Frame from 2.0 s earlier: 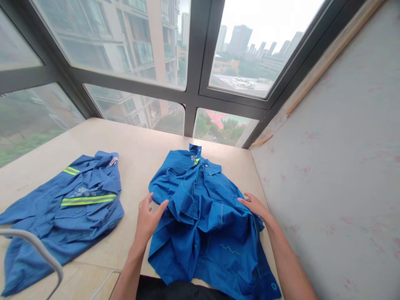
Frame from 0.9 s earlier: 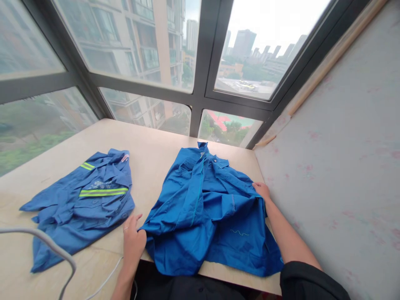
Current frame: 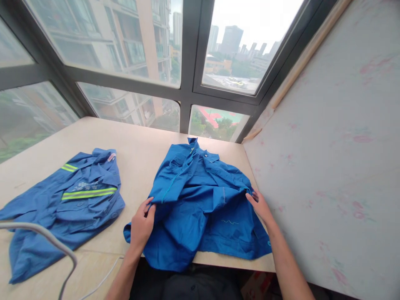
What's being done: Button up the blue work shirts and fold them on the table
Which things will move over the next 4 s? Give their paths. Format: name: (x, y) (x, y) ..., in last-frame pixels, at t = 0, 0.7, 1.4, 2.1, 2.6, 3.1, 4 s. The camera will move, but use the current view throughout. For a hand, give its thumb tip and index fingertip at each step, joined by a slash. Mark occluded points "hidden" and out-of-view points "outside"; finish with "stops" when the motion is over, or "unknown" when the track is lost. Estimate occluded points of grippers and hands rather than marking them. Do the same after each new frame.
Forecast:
left hand: (154, 205)/(153, 198) (142, 187)/(134, 180) (180, 223)/(178, 208) (175, 214)/(166, 201) (174, 224)/(171, 212) (202, 250)/(208, 239) (179, 233)/(183, 217)
right hand: (246, 194)/(251, 188) (255, 205)/(255, 203) (257, 222)/(259, 226) (276, 203)/(273, 206) (265, 232)/(261, 217) (229, 214)/(227, 199) (229, 202)/(234, 194)

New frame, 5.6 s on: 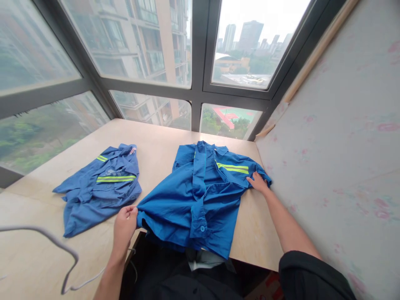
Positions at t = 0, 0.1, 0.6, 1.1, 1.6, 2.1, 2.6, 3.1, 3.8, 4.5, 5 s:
left hand: (137, 209)/(138, 208) (140, 214)/(141, 215) (173, 174)/(173, 173) (160, 152)/(160, 156) (157, 156)/(149, 154) (190, 175)/(186, 165) (194, 158)/(190, 151) (197, 141)/(196, 140) (208, 160)/(204, 153) (161, 201)/(155, 197) (147, 206)/(145, 204)
right hand: (247, 176)/(252, 172) (248, 176)/(252, 172) (227, 171)/(227, 164) (228, 175)/(228, 172) (232, 173)/(232, 168) (235, 171)/(238, 166) (235, 170)/(237, 165) (234, 171)/(237, 165) (235, 170)/(237, 166) (230, 174)/(231, 168) (232, 184)/(232, 180)

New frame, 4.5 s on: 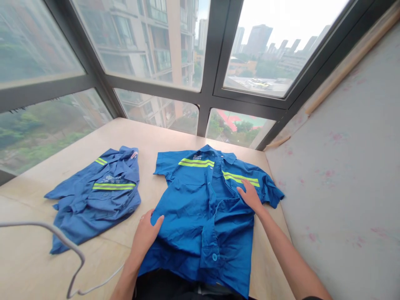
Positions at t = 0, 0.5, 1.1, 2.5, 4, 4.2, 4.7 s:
left hand: (162, 215)/(156, 209) (146, 220)/(144, 218) (160, 242)/(162, 235) (153, 247)/(153, 238) (200, 278)/(195, 288) (199, 274)/(196, 279) (208, 269)/(209, 289)
right hand: (238, 187)/(239, 180) (240, 199)/(239, 194) (246, 217)/(249, 206) (283, 273)/(283, 262) (211, 266)/(210, 244) (213, 272)/(209, 243) (214, 266)/(212, 260)

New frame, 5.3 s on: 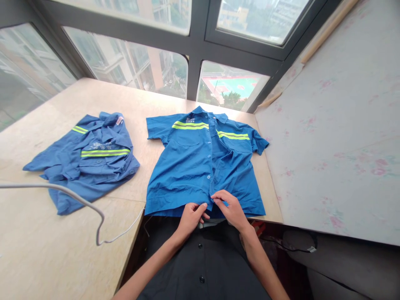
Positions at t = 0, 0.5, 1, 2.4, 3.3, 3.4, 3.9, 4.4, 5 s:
bright blue short-sleeved work shirt: (208, 159) (208, 159) (209, 158) (208, 158) (208, 158) (208, 158) (207, 160) (206, 163) (207, 141)
left hand: (209, 203)/(208, 214) (207, 206)/(210, 212) (209, 200)/(207, 208) (209, 199)/(210, 201) (209, 200)/(209, 202) (205, 198)/(206, 204) (182, 208)/(182, 220) (176, 211)/(173, 210) (179, 171)/(178, 173)
right hand: (216, 199)/(211, 200) (215, 200)/(211, 195) (213, 198)/(209, 194) (211, 200)/(207, 195) (212, 201)/(211, 203) (210, 205)/(208, 205) (218, 201)/(215, 195) (222, 217)/(217, 198) (225, 179)/(216, 171)

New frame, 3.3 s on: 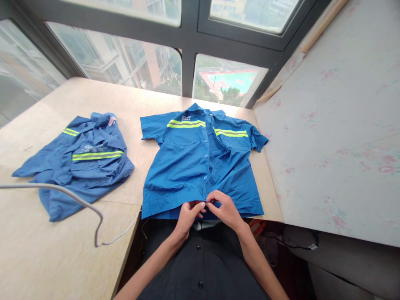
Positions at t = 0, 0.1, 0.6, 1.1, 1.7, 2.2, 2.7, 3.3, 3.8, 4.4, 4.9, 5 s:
bright blue short-sleeved work shirt: (204, 157) (204, 157) (204, 160) (203, 162) (203, 140) (202, 149) stops
left hand: (206, 202)/(206, 203) (202, 200)/(202, 205) (178, 211)/(178, 223) (173, 213)/(169, 212) (174, 172)/(174, 174) (171, 194)/(171, 202) (201, 181)/(202, 169) (199, 173)/(201, 169) (203, 168)/(203, 163) (206, 167)/(207, 169) stops
right hand: (209, 202)/(208, 204) (207, 207)/(205, 207) (215, 202)/(212, 196) (220, 217)/(215, 198) (223, 178)/(213, 171) (219, 199)/(215, 194) (212, 170)/(201, 160) (214, 168)/(205, 165) (211, 169)/(203, 167) (213, 168)/(206, 166) stops

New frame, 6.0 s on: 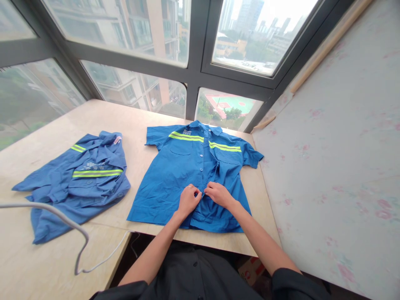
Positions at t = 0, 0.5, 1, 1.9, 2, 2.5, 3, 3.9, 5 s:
left hand: (200, 192)/(200, 196) (198, 192)/(198, 195) (196, 192)/(197, 191) (198, 189)/(198, 191) (198, 190)/(198, 191) (197, 190)/(198, 191) (197, 189)/(197, 190) stops
right hand: (206, 193)/(205, 194) (210, 191)/(205, 185) (205, 191)/(203, 191) (203, 191)/(199, 191) stops

